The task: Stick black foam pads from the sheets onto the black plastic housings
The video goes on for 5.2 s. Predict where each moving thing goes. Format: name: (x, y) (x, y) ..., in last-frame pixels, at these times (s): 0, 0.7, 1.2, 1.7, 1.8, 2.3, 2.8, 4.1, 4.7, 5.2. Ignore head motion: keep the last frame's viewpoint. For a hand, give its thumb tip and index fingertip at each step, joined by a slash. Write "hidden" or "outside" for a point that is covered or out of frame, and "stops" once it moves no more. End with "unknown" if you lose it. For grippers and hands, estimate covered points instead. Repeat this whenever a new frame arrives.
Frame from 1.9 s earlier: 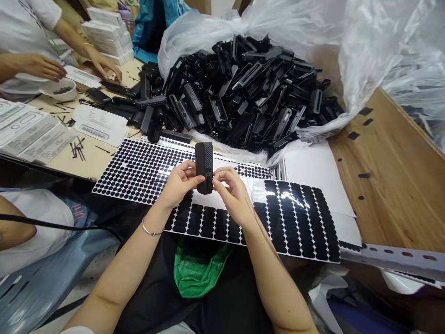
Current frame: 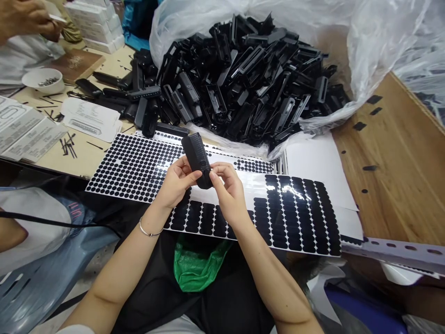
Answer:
black plastic housing: (197, 161) (197, 161) (197, 161) (196, 159) (197, 158) (187, 163) (206, 176) (204, 171) stops
left hand: (204, 171)/(195, 167) (204, 171)/(193, 169) (205, 172)/(194, 170) (199, 166)/(195, 162) (199, 165)/(195, 160) (196, 166)/(192, 157) (215, 199)/(213, 164) (213, 182)/(209, 173) stops
right hand: (211, 171)/(209, 175) (208, 173)/(208, 178) (207, 175)/(210, 182) (197, 175)/(192, 172) (194, 176)/(191, 170) (232, 165)/(231, 161) (237, 162)/(234, 159) (213, 175)/(212, 178) stops

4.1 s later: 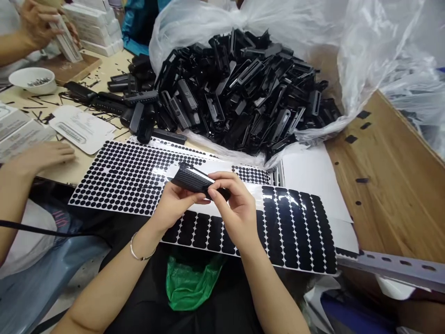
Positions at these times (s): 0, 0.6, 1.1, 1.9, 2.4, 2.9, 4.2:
black plastic housing: (201, 183) (201, 182) (201, 183) (205, 187) (202, 263) hidden hidden
left hand: (210, 195)/(206, 184) (210, 195)/(204, 185) (211, 197)/(206, 187) (213, 197)/(205, 189) (187, 167)/(186, 165) (201, 184)/(199, 181) (218, 201)/(209, 186)
right hand: (210, 188)/(209, 191) (212, 187)/(210, 190) (211, 187)/(209, 192) (203, 189)/(210, 168) (198, 283)/(197, 255) (254, 145)/(249, 130) (237, 171)/(233, 174)

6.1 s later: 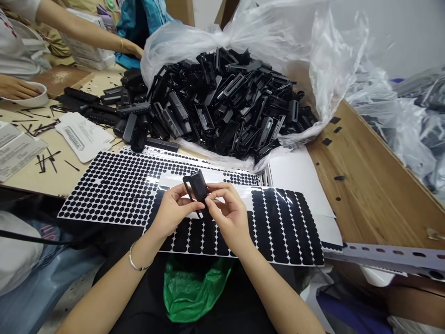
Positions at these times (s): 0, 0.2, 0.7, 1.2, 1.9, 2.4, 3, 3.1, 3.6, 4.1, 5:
black plastic housing: (197, 192) (198, 192) (198, 194) (183, 182) (180, 179) (213, 205) (216, 210) (220, 214) (211, 205) (210, 206) (208, 209)
sheet of rectangular black foam pads: (233, 222) (233, 222) (233, 222) (233, 222) (233, 222) (223, 221) (214, 210) stops
rectangular black foam pad: hidden hidden hidden hidden (245, 219) (246, 213) (229, 204) (222, 202) (211, 193) (210, 194) (210, 198)
left hand: (209, 204)/(199, 195) (210, 207)/(199, 196) (209, 212)/(201, 197) (190, 183)/(185, 177) (185, 178)/(179, 172) (218, 211)/(209, 206) (222, 211)/(216, 197) (221, 207)/(217, 199) (213, 197)/(209, 196) (212, 198)/(207, 199) (210, 201)/(204, 203)
right hand: (206, 197)/(207, 202) (206, 198)/(211, 207) (199, 201)/(198, 200) (216, 193)/(211, 194) (244, 214)/(246, 221) (247, 207)/(247, 211) (233, 201)/(233, 206) (225, 200)/(225, 204) (213, 189)/(214, 194) (211, 191)/(212, 195) (211, 195)/(213, 200)

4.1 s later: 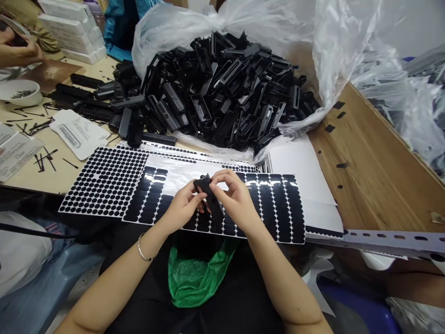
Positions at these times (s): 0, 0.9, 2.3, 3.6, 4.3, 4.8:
black plastic housing: (209, 198) (207, 202) (206, 205) stops
right hand: (209, 183)/(211, 187) (210, 187)/(212, 192) (210, 187)/(211, 192) (210, 192)/(214, 197) stops

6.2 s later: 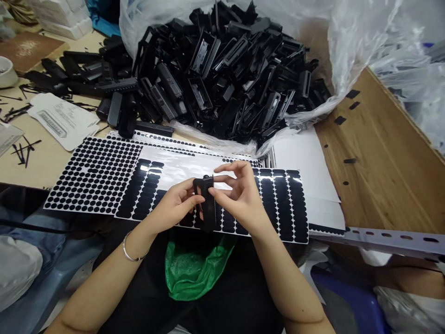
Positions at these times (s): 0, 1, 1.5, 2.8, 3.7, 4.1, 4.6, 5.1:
left hand: (209, 197)/(208, 196) (213, 215)/(203, 217) (210, 185)/(203, 189) (210, 183)/(202, 177) (208, 181)/(197, 176) stops
right hand: (209, 190)/(224, 175) (246, 152)/(236, 144) (247, 148)/(235, 143) (232, 159)/(225, 161) (212, 186)/(213, 191) (209, 186)/(210, 189) stops

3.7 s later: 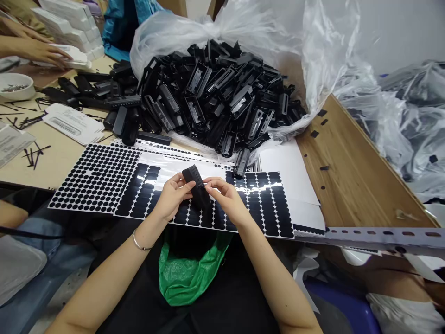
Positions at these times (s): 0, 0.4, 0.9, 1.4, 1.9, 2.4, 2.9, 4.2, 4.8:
black plastic housing: (197, 187) (195, 186) (194, 186) (194, 184) (195, 185) (191, 184) (191, 184) (190, 182) (188, 181)
left hand: (199, 180)/(191, 178) (199, 180)/(190, 178) (198, 180)/(189, 179) (197, 180)/(189, 179) (198, 181)/(191, 178) (194, 177)/(187, 174) (195, 178)/(187, 176) (193, 175)/(186, 173) (189, 174)/(182, 172)
right hand: (203, 185)/(205, 191) (200, 186)/(202, 189) (200, 183)/(201, 188) (199, 184)/(203, 189) (197, 187)/(209, 186) (216, 193)/(214, 188) (222, 195)/(219, 198) (202, 189)/(204, 192) (199, 188)/(202, 192)

